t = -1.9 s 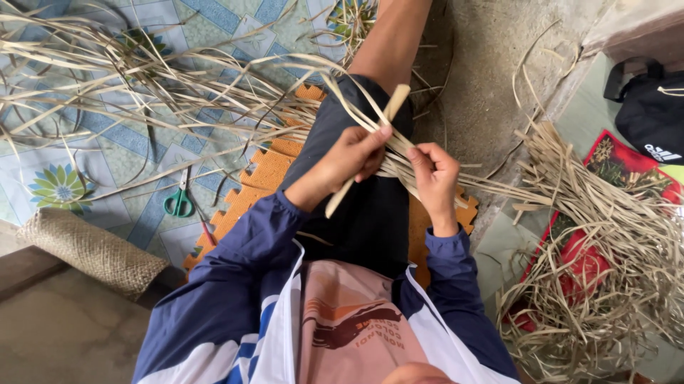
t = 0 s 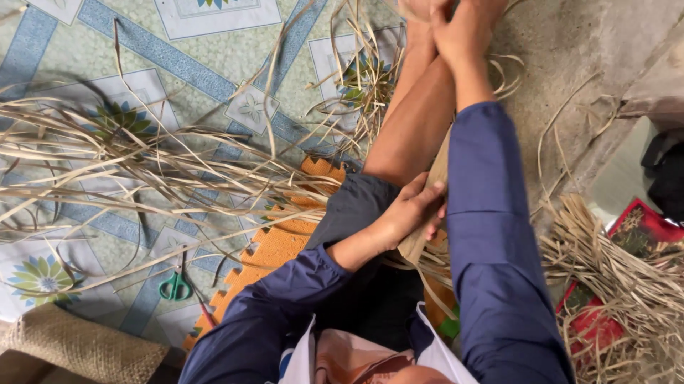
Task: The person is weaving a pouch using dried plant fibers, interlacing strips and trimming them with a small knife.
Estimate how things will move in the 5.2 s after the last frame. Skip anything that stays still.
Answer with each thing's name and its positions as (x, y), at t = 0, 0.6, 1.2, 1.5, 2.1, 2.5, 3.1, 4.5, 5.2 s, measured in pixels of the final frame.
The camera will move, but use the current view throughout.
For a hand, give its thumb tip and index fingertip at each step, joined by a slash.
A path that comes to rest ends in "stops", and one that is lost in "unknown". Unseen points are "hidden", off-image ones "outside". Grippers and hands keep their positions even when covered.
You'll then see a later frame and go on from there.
flat bamboo stick: (433, 192) (432, 182) (446, 177) (445, 164) (446, 174) (455, 171) (442, 163) (434, 171) (434, 171)
small knife with teal handle: hidden hidden hidden hidden hidden hidden (592, 69) (592, 69) (386, 233)
small bunch of dried fiber strips: hidden (440, 16) (458, 7) (455, 22) (514, 59) (504, 60) (484, 55) (498, 75) (390, 200)
left hand: (440, 185)/(443, 191) (433, 183)/(443, 180) (436, 191)/(443, 196) (431, 215)/(440, 187) (449, 206)/(445, 198) (449, 209)/(452, 188) (432, 195)/(440, 180) (449, 214)/(457, 201) (382, 282)/(369, 274)

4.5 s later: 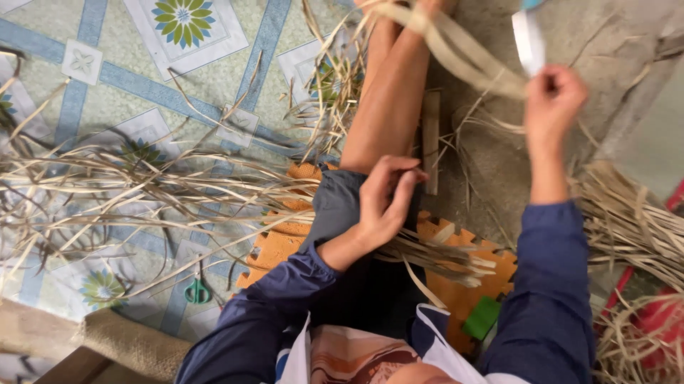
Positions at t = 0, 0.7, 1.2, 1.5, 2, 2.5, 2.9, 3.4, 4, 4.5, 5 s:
small knife with teal handle: (527, 19) (384, 221) (366, 209) (387, 206) (381, 202) (386, 202) (383, 207) (345, 205) (288, 210) (379, 211) (360, 222)
small bunch of dried fiber strips: (460, 53) (360, 177) (404, 150) (359, 192) (345, 202) (373, 177) (356, 196) (367, 199) (411, 158) (357, 198) (365, 205)
left hand: (413, 178)/(418, 164) (369, 257)/(357, 252) (351, 244)/(353, 243) (390, 244)/(382, 252) (386, 248)/(382, 259) (386, 239)/(380, 263) (373, 236)/(366, 272) (333, 216)/(331, 250) (261, 198)/(283, 219) (380, 217)/(376, 247) (352, 216)/(351, 247)
right hand: (536, 78)/(533, 76) (401, 230)/(399, 228) (449, 206)/(451, 212) (392, 244)/(402, 247) (383, 250)/(386, 254) (401, 239)/(393, 238) (380, 240)/(388, 249) (408, 218)/(411, 221) (458, 193)/(457, 199) (386, 223)/(388, 228) (403, 223)/(405, 227)

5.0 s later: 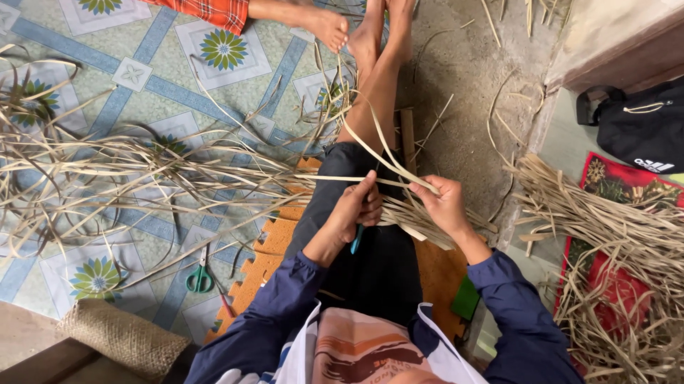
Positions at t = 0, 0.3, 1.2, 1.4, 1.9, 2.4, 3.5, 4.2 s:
small knife with teal handle: (368, 201) (349, 191) (383, 194) (383, 197) (363, 185) (303, 199) (375, 197) (280, 220)
small bunch of dried fiber strips: (379, 165) (384, 160) (364, 185) (368, 186) (379, 194) (399, 177) (379, 204) (465, 143)
left hand: (370, 169)/(367, 198) (348, 161)/(346, 190) (390, 198)/(384, 218) (392, 204)/(388, 220) (368, 188)/(365, 214) (291, 170)/(291, 203) (380, 198)/(374, 226) (280, 202)/(281, 228)
right hand: (409, 185)/(410, 189) (425, 183)/(427, 187) (399, 202)/(401, 186) (390, 208)/(389, 210) (432, 196)/(430, 202) (485, 184)/(480, 186) (417, 206)/(418, 215) (486, 190)/(484, 195)

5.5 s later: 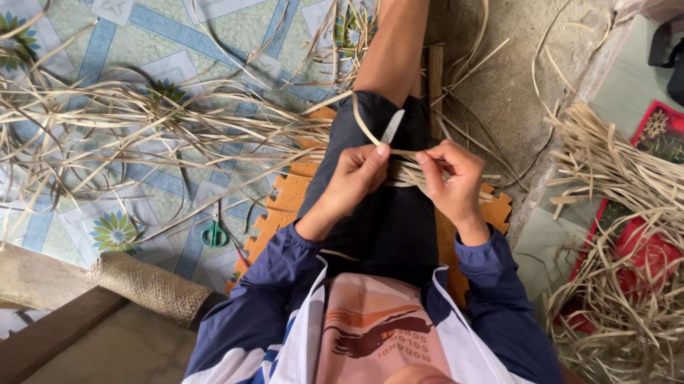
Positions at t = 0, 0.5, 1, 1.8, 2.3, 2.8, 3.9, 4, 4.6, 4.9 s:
small knife with teal handle: (384, 144) (331, 137) (237, 127) (409, 147) (357, 119) (364, 148) (377, 132) (365, 126) (325, 147) (356, 103)
small bunch of dried fiber strips: (390, 149) (399, 135) (381, 115) (399, 140) (382, 90) (401, 90) (381, 130) (377, 127) (430, 87) (369, 108)
left hand: (383, 143)/(374, 179) (334, 121)/(326, 161) (212, 110)/(232, 148) (408, 155)/(400, 182) (355, 129)/(349, 125) (340, 113)/(359, 139) (383, 127)/(376, 157) (368, 122)/(363, 149) (313, 115)/(333, 136) (358, 100)/(361, 128)
right hand: (419, 152)/(421, 160) (480, 141)/(479, 145) (547, 121)/(547, 126) (423, 157)/(424, 158) (416, 131)/(411, 135) (436, 129)/(429, 133) (448, 147)/(447, 151) (460, 148)/(459, 152) (482, 134)/(479, 134) (434, 135)/(431, 140)

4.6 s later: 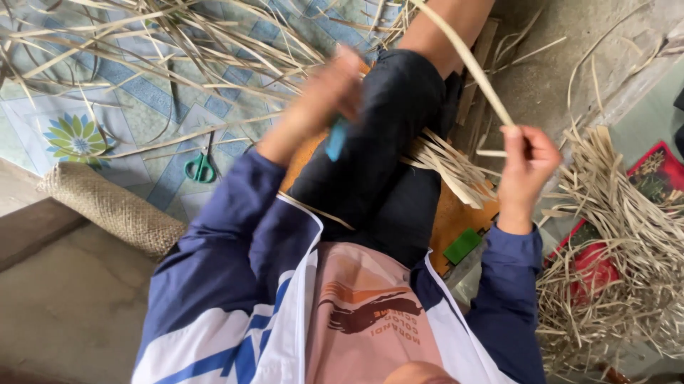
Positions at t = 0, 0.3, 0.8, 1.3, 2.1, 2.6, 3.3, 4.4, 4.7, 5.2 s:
small knife with teal handle: (344, 101) (396, 59) (438, 101) (366, 75) (381, 44) (367, 51) (431, 118) (434, 130) (376, 81) (245, 25)
small bunch of dried fiber strips: (470, 62) (405, 68) (383, 59) (404, 62) (406, 68) (414, 80) (426, 83) (430, 133) (444, 111) (456, 19)
left hand: (343, 60)/(354, 89) (400, 56)/(391, 90) (446, 104)/(425, 133) (387, 34)/(365, 72) (388, 38)/(381, 83) (374, 37)/(365, 84) (444, 121)/(425, 143) (438, 125)/(416, 162) (390, 60)/(363, 94) outside/(250, 3)
right hand: (506, 129)/(502, 128) (463, 119)/(458, 123) (451, 116)/(447, 123) (475, 122)/(471, 126) (451, 98)/(453, 99) (473, 117)/(508, 86) (441, 134)/(435, 136) (476, 156)/(462, 171) (514, 168)/(498, 189) (493, 84)/(537, 57)

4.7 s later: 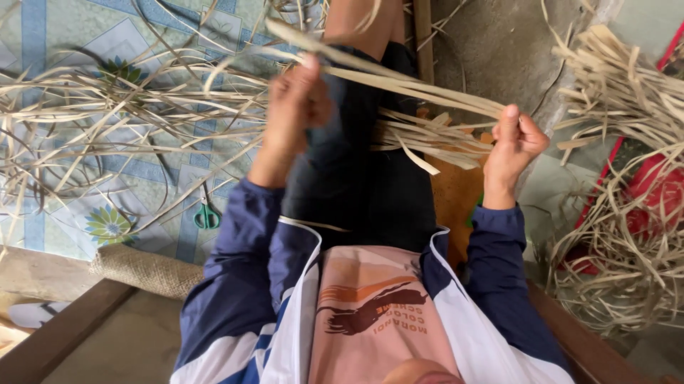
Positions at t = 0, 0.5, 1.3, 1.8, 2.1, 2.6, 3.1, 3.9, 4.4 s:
small knife with teal handle: (307, 85) (199, 84) (355, 95) (367, 99) (374, 81) (381, 80) (327, 82) (378, 71) (347, 68)
small bunch of dried fiber strips: (395, 82) outside (343, 28) (350, 26) (347, 53) (355, 66) (385, 68) (345, 69) (404, 70)
left hand: (306, 61)/(303, 101) (179, 60)/(196, 66) (369, 100)/(352, 114) (380, 101)/(367, 123) (389, 83)/(381, 111) (383, 80)/(382, 119) (320, 47)/(321, 94) (391, 66)/(394, 105) (355, 54)/(346, 104)
right hand: (507, 107)/(500, 135) (416, 37)/outside (421, 59)/(419, 58) (427, 70)/(425, 74) (402, 85)/(399, 101) (434, 94)/(426, 107) (513, 92)/(507, 103) (418, 72)/(411, 76) (551, 89)/(550, 99)

